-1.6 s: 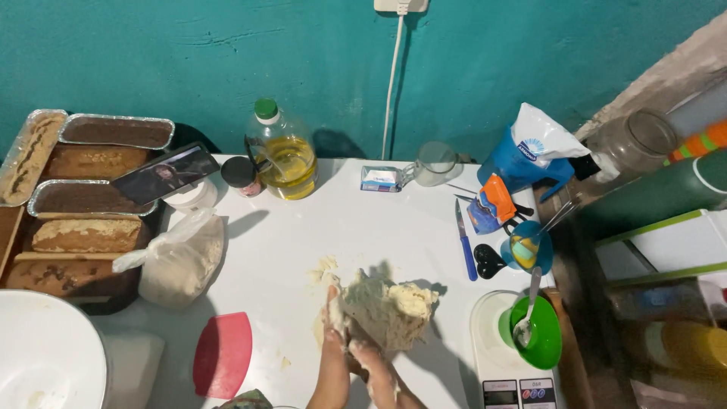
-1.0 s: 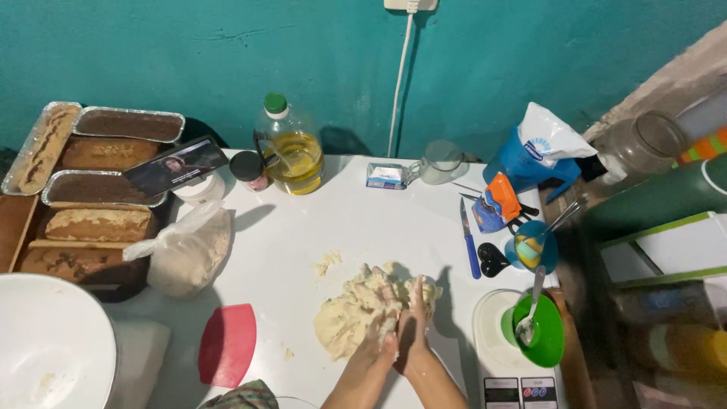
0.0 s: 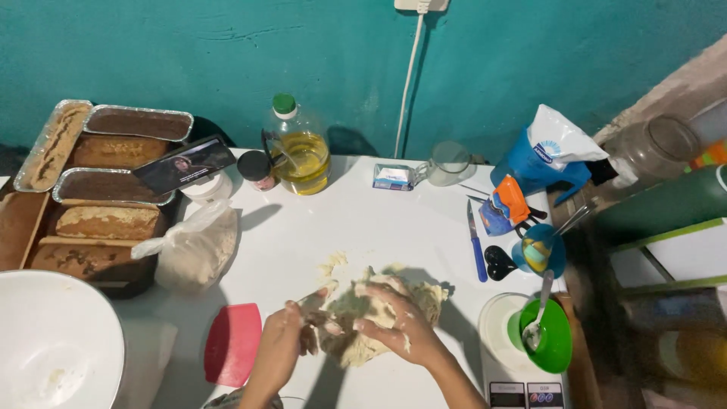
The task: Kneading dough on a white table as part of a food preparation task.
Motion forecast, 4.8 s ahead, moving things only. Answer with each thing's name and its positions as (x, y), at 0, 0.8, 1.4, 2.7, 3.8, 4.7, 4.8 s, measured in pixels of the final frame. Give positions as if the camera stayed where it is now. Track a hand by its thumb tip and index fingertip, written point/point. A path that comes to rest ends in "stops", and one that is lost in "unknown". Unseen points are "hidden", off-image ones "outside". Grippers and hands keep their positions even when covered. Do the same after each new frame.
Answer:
red plastic dough scraper: (232, 343) (237, 333) (367, 336) (400, 341) (361, 331) (385, 333) (379, 324)
left hand: (305, 299)/(327, 313) (248, 337)/(207, 323) (348, 352)/(346, 339) (392, 373)/(397, 357) (350, 352)/(348, 335) (377, 371)/(380, 358) (365, 355)/(369, 343)
right hand: (355, 327)/(362, 296) (382, 315)/(395, 287) (444, 289)/(388, 270) (461, 298)/(392, 289) (431, 295)/(375, 292) (463, 293)/(400, 274) (467, 294)/(402, 273)

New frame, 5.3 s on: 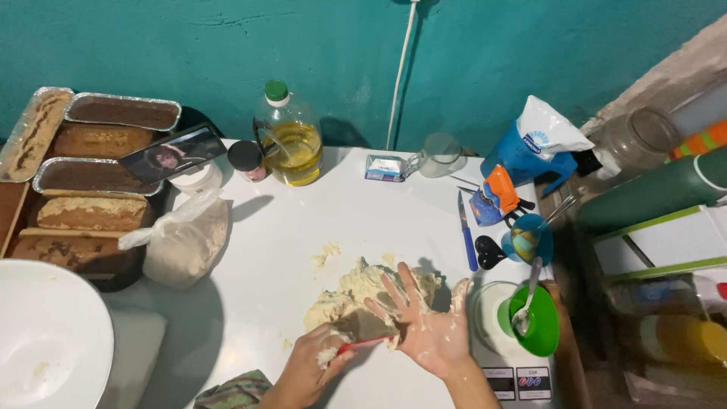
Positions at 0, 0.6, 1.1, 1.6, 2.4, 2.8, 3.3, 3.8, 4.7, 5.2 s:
red plastic dough scraper: (366, 343) (374, 319) (401, 323) (370, 295) (377, 295) (340, 341) (373, 303) (368, 317) (371, 326) (382, 303)
left hand: (351, 350)/(345, 346) (364, 340)/(361, 331) (386, 354)/(394, 341) (341, 302)/(352, 299) (312, 305)/(356, 298) (301, 297)/(371, 296) (315, 305)/(370, 303) (356, 325)/(364, 332) (302, 296)/(370, 291) (304, 292)/(362, 291)
right hand: (471, 278)/(400, 263) (480, 290)/(421, 256) (486, 279)/(414, 253) (364, 333)/(376, 291) (387, 327)/(388, 304) (365, 364)/(367, 342) (384, 333)/(390, 311) (381, 343)/(389, 323) (381, 348)/(389, 329) (394, 336)/(397, 318)

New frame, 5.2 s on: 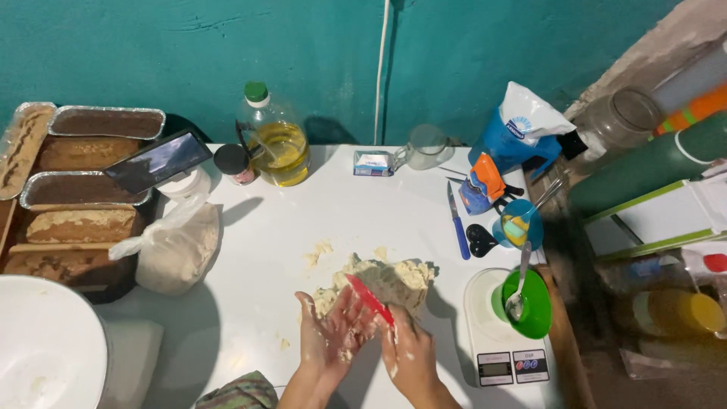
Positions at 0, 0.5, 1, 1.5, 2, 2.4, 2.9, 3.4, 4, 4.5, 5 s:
red plastic dough scraper: (370, 300) (375, 307) (383, 295) (382, 296) (390, 295) (351, 356) (365, 339) (351, 355) (380, 339) (389, 298) (403, 336)
left hand: (293, 295)/(352, 290) (303, 296)/(362, 296) (345, 312)/(361, 314) (396, 341)/(373, 302) (382, 335)/(381, 310) (292, 301)/(365, 280) (293, 304)/(348, 278) (297, 306)/(345, 274) (290, 312)/(335, 279) (293, 319)/(318, 274) (276, 319)/(307, 292)
right hand: (384, 332)/(386, 314) (392, 322)/(393, 307) (395, 313)/(398, 297) (398, 312)/(403, 298) (406, 308)/(411, 298) (391, 358)/(390, 344) (394, 358)/(399, 349) (384, 374)/(386, 360) (394, 355)/(402, 342) (395, 331)/(403, 322) (405, 347)/(411, 338)

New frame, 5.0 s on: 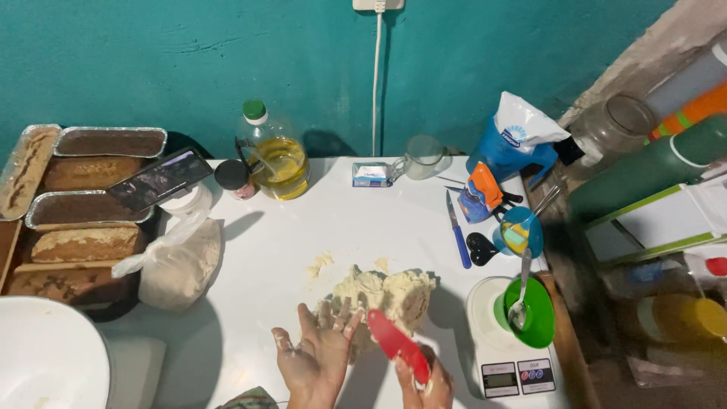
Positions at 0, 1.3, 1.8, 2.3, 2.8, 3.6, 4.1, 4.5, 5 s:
red plastic dough scraper: (398, 344) (378, 325) (380, 323) (395, 321) (422, 328) (395, 324) (362, 332) (369, 329) (376, 323)
left hand: (269, 330)/(301, 303) (336, 369)/(322, 297) (365, 349)/(359, 297) (377, 391)/(366, 324) (357, 406)/(380, 355) (364, 405)/(385, 350) (375, 385)/(371, 327) (379, 390)/(372, 336) (380, 398)/(373, 352)
right hand: (400, 356)/(406, 347) (390, 346)/(393, 332) (395, 342)/(398, 327) (416, 328)/(413, 309) (432, 325)/(430, 309) (418, 335)/(406, 318) (397, 348)/(395, 325) stops

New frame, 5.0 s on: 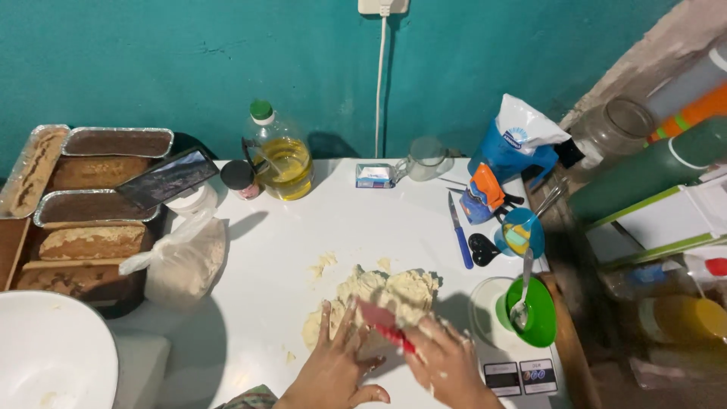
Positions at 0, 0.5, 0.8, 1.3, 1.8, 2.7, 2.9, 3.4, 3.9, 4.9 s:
red plastic dough scraper: (383, 324) (376, 310) (385, 331) (388, 331) (404, 316) (406, 328) (388, 339) (403, 321) (410, 321) (389, 330)
left hand: (388, 397)/(379, 352) (387, 402)/(384, 362) (387, 382)/(373, 340) (389, 393)/(381, 346) (376, 375)/(377, 346) (360, 338)/(372, 300) (316, 325)/(363, 300) (394, 362)/(384, 314) (390, 329)/(380, 280) (387, 384)/(386, 342)
right hand: (404, 353)/(403, 330) (397, 340)/(394, 319) (407, 356)/(403, 335) (406, 347)/(405, 327) (414, 340)/(416, 325) (411, 347)/(408, 339) (398, 354)/(398, 344) (412, 327)/(406, 321) (422, 328)/(416, 321) (413, 335)/(397, 337)

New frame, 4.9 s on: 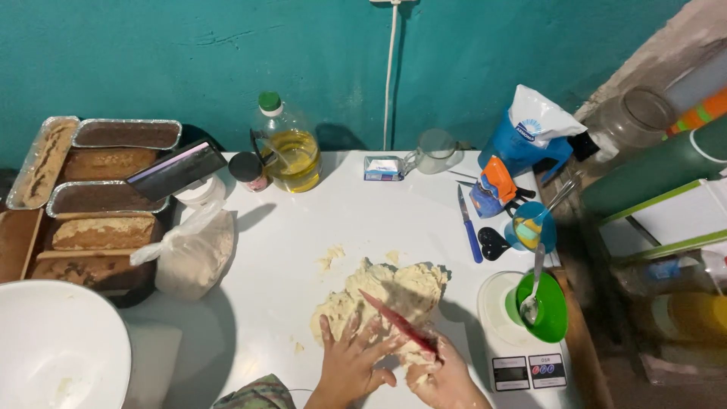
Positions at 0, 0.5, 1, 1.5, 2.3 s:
red plastic dough scraper: (401, 325) (400, 323) (408, 329) (370, 335) (389, 341)
left hand: (399, 379)/(399, 337) (401, 365)/(390, 311) (352, 310)/(364, 281) (313, 319)/(374, 303) (311, 329)/(357, 305)
right hand: (425, 330)/(409, 332) (427, 330)/(409, 332) (428, 342)/(416, 339) (395, 376)/(394, 340) (409, 361)/(410, 342)

